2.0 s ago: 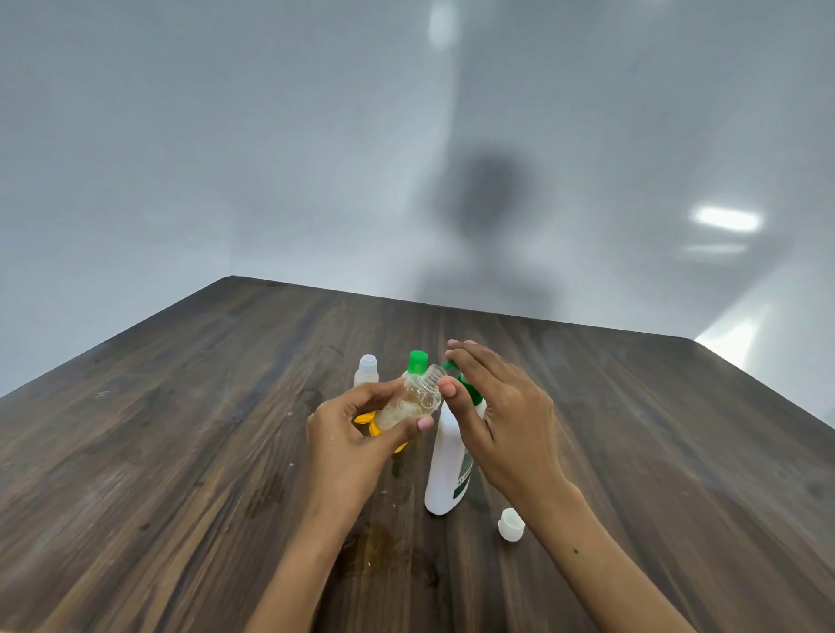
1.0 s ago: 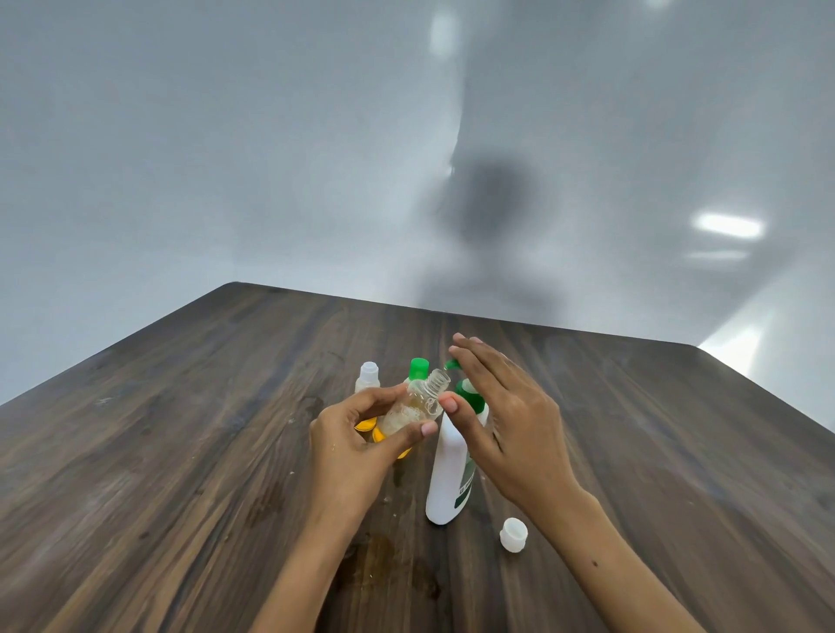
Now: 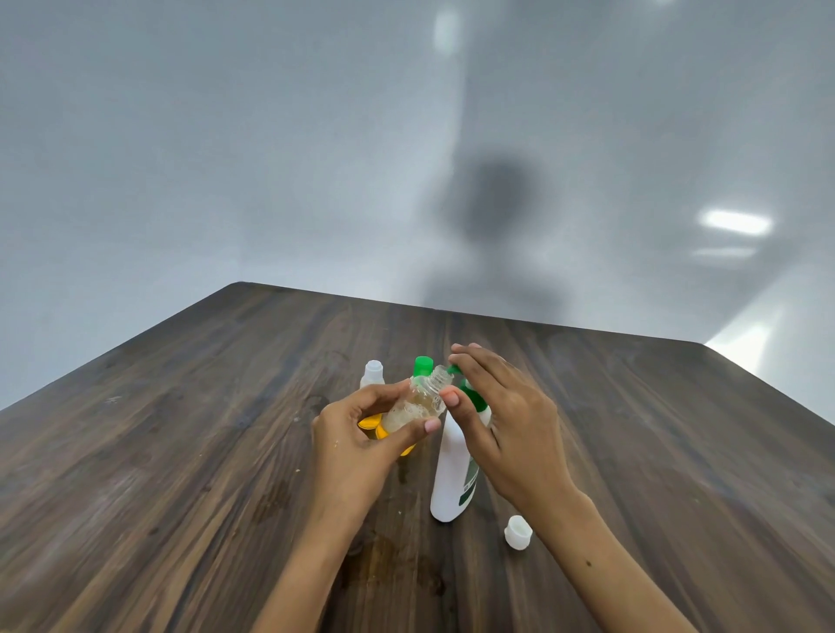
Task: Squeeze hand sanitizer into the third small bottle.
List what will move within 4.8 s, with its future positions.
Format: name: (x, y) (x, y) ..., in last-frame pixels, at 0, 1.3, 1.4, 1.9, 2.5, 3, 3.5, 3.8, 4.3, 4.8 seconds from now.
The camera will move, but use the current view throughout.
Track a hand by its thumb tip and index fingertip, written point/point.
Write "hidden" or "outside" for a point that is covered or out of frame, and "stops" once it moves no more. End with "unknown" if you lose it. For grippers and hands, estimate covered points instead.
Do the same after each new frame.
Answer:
right hand: (447, 379)/(450, 354) (453, 379)/(453, 356) (454, 375)/(453, 348) (452, 376)/(453, 351) (454, 383)/(455, 357) (452, 378)/(455, 346) (457, 377)/(460, 340) (455, 381)/(457, 352) (453, 381)/(454, 354) (460, 371)/(455, 346)

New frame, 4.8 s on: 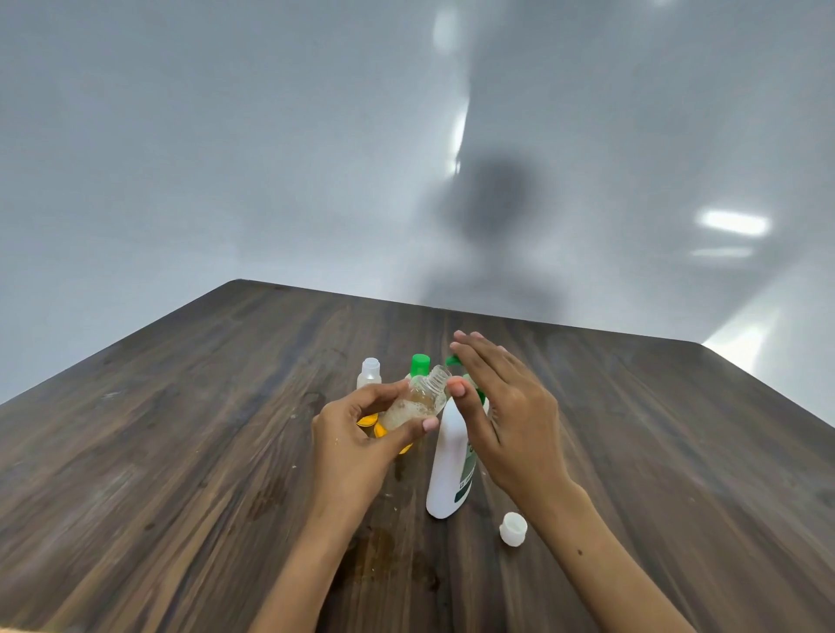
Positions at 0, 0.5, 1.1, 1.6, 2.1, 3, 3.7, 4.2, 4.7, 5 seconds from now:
right hand: (456, 367)/(451, 342) (453, 364)/(452, 342) (452, 369)/(454, 347) (453, 366)/(454, 343) (452, 366)/(449, 347) (450, 372)/(450, 349) (450, 372)/(448, 351) (442, 380)/(452, 334) (458, 373)/(453, 341) (461, 367)/(453, 345)

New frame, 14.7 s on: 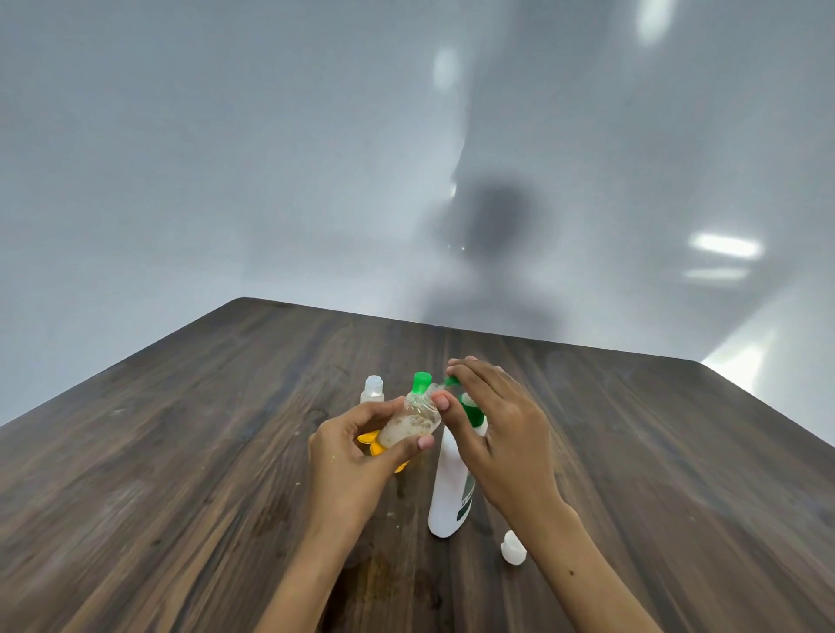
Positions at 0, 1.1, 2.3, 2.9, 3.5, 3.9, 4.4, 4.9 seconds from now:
right hand: (437, 389)/(446, 366) (450, 392)/(450, 361) (446, 390)/(448, 363) (441, 395)/(447, 370) (428, 413)/(450, 369) (432, 407)/(448, 372) (434, 399)/(450, 366) (435, 394)/(447, 364)

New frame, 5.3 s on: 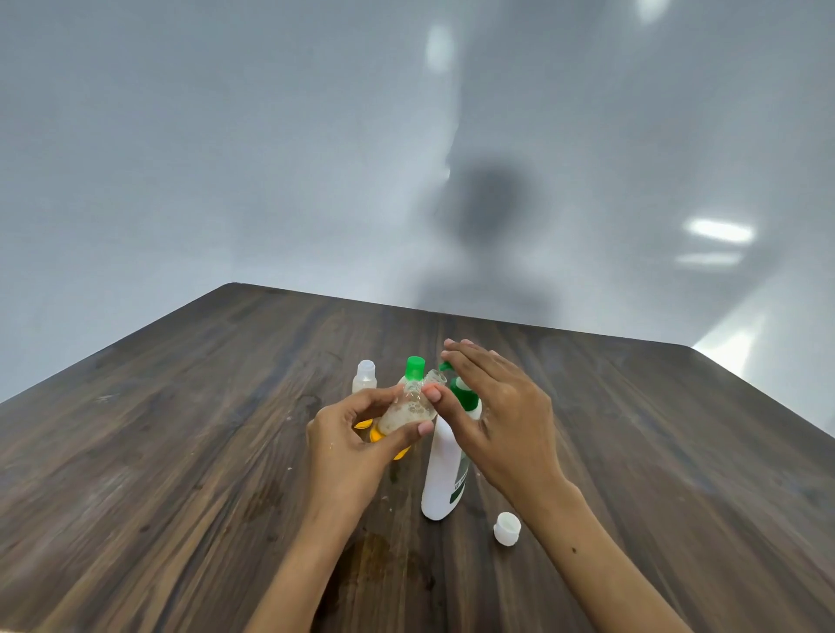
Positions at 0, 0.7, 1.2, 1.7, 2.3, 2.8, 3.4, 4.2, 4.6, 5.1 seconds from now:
right hand: (427, 379)/(442, 350) (430, 382)/(444, 351) (430, 381)/(441, 356) (445, 373)/(439, 355) (441, 377)/(444, 340) (451, 369)/(445, 342) (442, 371)/(442, 343) (439, 373)/(442, 350) stops

